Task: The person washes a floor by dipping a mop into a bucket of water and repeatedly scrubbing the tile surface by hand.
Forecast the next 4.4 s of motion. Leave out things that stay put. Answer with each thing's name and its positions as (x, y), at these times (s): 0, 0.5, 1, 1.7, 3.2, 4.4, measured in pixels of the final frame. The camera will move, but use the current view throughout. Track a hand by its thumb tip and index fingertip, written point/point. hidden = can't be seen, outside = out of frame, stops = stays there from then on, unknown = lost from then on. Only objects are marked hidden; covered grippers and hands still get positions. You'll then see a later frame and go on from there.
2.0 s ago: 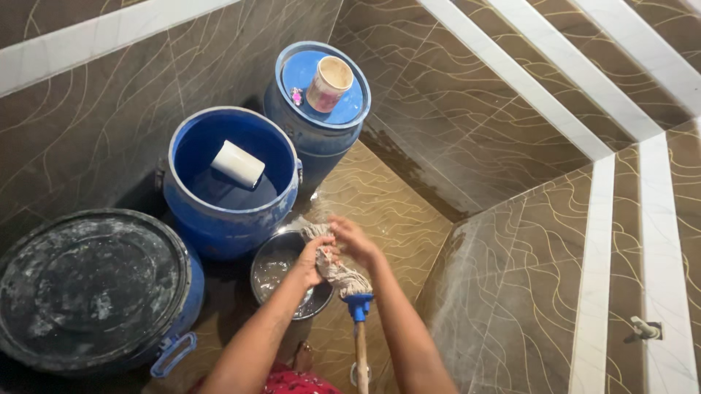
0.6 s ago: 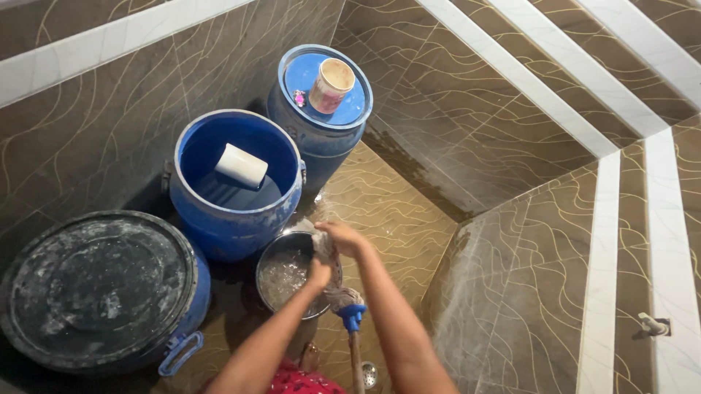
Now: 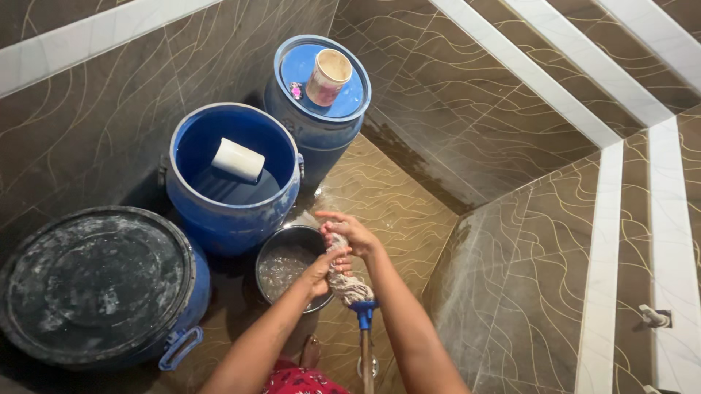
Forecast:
string mop with wooden handle and blue fittings: (364, 313) (354, 314) (351, 317) (352, 306) (428, 265) (438, 167)
left hand: (344, 250)/(348, 252) (317, 237)/(327, 236) (344, 259)/(333, 262) (337, 244)/(327, 249) (378, 209)/(388, 219) (419, 172)/(398, 166)
right hand: (328, 224)/(316, 211) (312, 248)/(305, 233) (318, 241)/(321, 239) (361, 284)/(344, 300) (385, 210)/(385, 205) (416, 174)/(419, 171)

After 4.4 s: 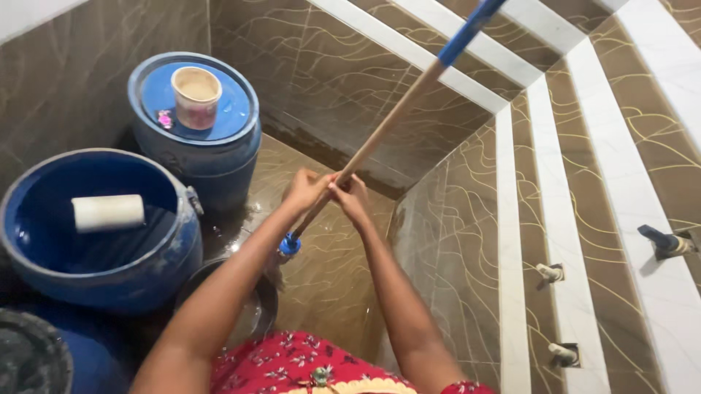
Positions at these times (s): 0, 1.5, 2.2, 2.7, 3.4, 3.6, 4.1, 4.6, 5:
string mop with wooden handle and blue fittings: (350, 169) (397, 179) (372, 192) (390, 173) (383, 164) (385, 159) (400, 154) (409, 171) (415, 175)
left hand: (331, 179)/(312, 176) (425, 172)/(409, 182) (394, 187)/(383, 195) (412, 172)/(398, 177) (398, 165)/(385, 166) (402, 162)/(387, 162) (419, 153)/(404, 155) (424, 170)/(417, 170) (431, 177)/(423, 176)
right hand: (328, 181)/(332, 177) (393, 181)/(367, 176) (359, 200)/(352, 193) (367, 182)/(372, 170) (363, 166)/(363, 160) (364, 173)/(367, 164) (377, 156)/(380, 147) (396, 169)/(392, 162) (404, 167)/(400, 167)

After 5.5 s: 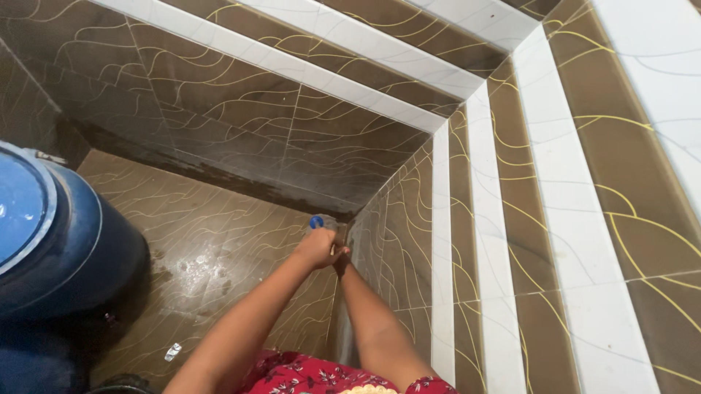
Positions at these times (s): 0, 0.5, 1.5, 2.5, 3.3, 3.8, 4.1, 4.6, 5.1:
string mop with wooden handle and blue fittings: (331, 247) (317, 251) (353, 215) (345, 242) (293, 241) (278, 251) (261, 227) (244, 244) (242, 230)
left hand: (347, 254)/(339, 250) (336, 259)/(332, 255) (370, 225)/(356, 229) (360, 245)/(351, 247) (318, 244)/(295, 247) (298, 258)/(275, 261) (282, 234)/(255, 238) (259, 241)/(247, 247) (260, 237)/(241, 241)
right hand: (347, 245)/(317, 226) (320, 247)/(309, 235) (329, 232)/(338, 214) (320, 238)/(320, 224) (305, 219)/(278, 219) (254, 257)/(262, 245) (242, 244)/(244, 231) (224, 236)/(222, 230) (222, 248)/(221, 234)

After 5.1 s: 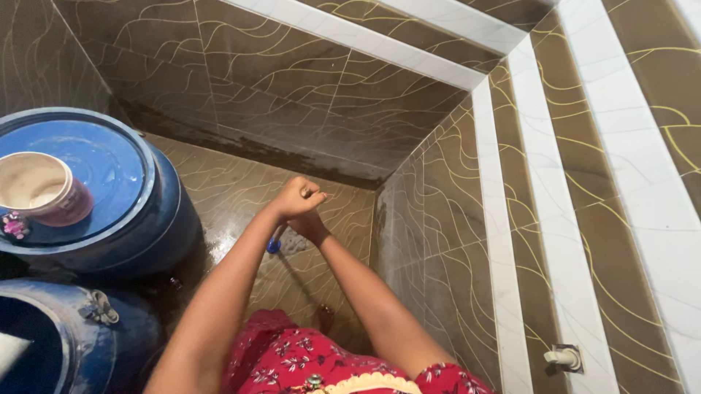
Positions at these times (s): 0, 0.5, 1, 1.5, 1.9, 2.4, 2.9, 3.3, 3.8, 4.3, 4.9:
string mop with wooden handle and blue fittings: (303, 194) (297, 214) (290, 193) (305, 179) (304, 213) (309, 199) (323, 195) (324, 215) (340, 209) (359, 198) (375, 240)
left hand: (324, 197)/(307, 201) (320, 218)/(302, 214) (311, 192)/(291, 199) (328, 181)/(307, 187) (320, 203)/(310, 213) (330, 197)/(312, 208) (349, 192)/(324, 203) (340, 206)/(329, 214) (361, 211)/(342, 217) (390, 194)/(367, 204) (395, 241)/(378, 246)
right hand: (282, 213)/(281, 200) (276, 209)/(269, 202) (271, 214)/(272, 205) (280, 190)/(287, 185) (283, 219)/(282, 217) (289, 217)/(291, 210) (300, 211)/(302, 202) (304, 221)/(301, 216) (317, 220)/(322, 205) (345, 195)/(337, 186) (357, 233)/(354, 226)

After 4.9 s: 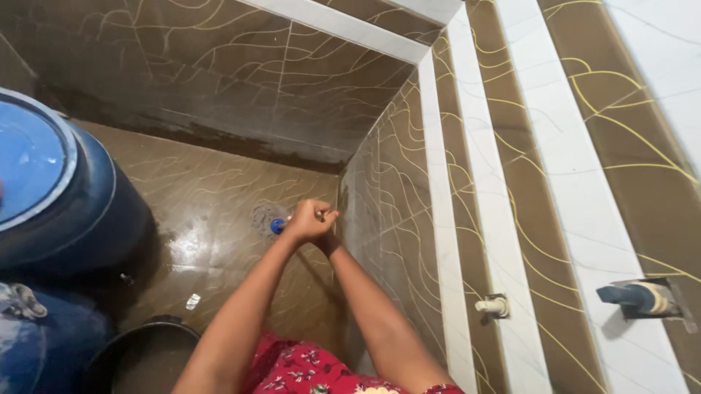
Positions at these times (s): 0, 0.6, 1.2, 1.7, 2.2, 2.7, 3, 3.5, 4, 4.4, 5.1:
string mop with wooden handle and blue fittings: (319, 216) (330, 227) (333, 276) (342, 279) (321, 240) (296, 272) (304, 271) (335, 237) (344, 281) (352, 262) (359, 279)
left hand: (335, 215)/(319, 220) (351, 236)/(337, 241) (351, 279)/(342, 279) (357, 286)/(348, 284) (350, 252)/(331, 259) (312, 263)/(298, 274) (322, 269)/(305, 279) (358, 243)/(338, 254) (363, 282)/(353, 283) (374, 266)/(357, 273) (378, 283)/(367, 286)
right hand: (301, 210)/(299, 204) (307, 235)/(314, 217) (314, 257)/(311, 243) (323, 266)/(319, 251) (308, 248)/(313, 235) (281, 257)/(277, 252) (279, 268)/(286, 244) (323, 234)/(324, 228) (332, 261)/(324, 254) (324, 261)/(333, 238) (345, 261)/(334, 256)

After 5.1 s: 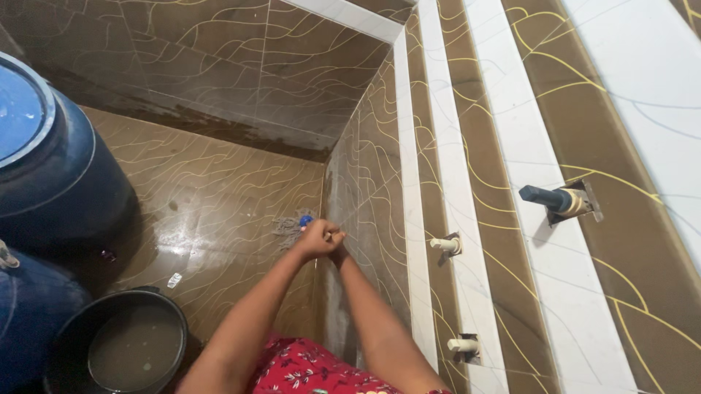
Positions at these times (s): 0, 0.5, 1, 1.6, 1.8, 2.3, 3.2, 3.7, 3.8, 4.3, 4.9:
string mop with wooden handle and blue fittings: (326, 235) (326, 235) (270, 210) (237, 240) (231, 251) (188, 247) (187, 232) (168, 200) (163, 188) (169, 228) (149, 208)
left hand: (343, 235)/(333, 239) (345, 238)/(328, 243) (286, 210)/(279, 219) (244, 245)/(241, 244) (236, 255)/(233, 253) (189, 260)/(188, 259) (196, 229)/(189, 234) (182, 202)/(174, 205) (174, 188)/(160, 197) (174, 229)/(169, 228) (149, 212)/(149, 213)
right hand: (314, 221)/(305, 218) (303, 235)/(306, 225) (251, 225)/(251, 213) (220, 236)/(206, 231) (213, 235)/(195, 227) (168, 250)/(170, 240) (167, 232)/(163, 226) (164, 208)/(161, 204) (152, 202)/(153, 194) (155, 225)/(152, 221) (133, 213)/(133, 208)

